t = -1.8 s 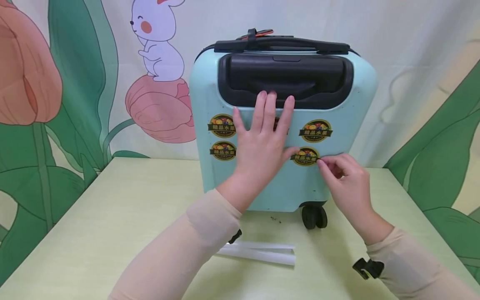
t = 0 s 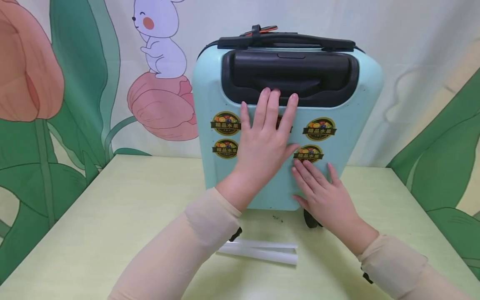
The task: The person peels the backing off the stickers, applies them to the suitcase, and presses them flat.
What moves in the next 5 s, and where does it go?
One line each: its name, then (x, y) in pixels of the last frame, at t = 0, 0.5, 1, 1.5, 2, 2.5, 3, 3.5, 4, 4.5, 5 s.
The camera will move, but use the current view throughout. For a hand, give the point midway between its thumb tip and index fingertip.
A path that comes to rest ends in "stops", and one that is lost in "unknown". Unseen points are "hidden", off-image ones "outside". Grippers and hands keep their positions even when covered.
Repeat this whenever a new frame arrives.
right hand: (289, 179) (299, 178) (306, 177) (288, 171) (298, 171) (304, 170) (309, 171) (312, 173) (288, 168) (303, 165) (295, 164)

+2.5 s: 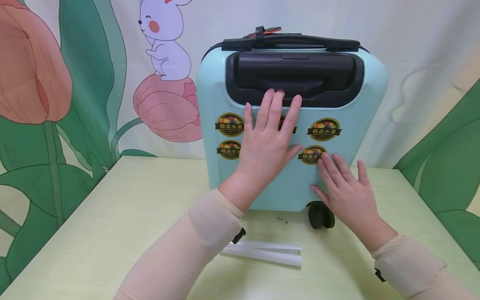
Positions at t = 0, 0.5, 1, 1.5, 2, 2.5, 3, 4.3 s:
right hand: (309, 171) (313, 172) (316, 174) (293, 169) (307, 166) (300, 164) (290, 170) (290, 172)

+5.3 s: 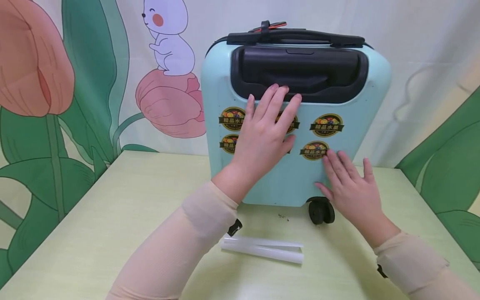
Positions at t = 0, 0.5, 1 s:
left hand: (291, 119) (292, 118) (282, 136)
right hand: (312, 168) (321, 176) (330, 179)

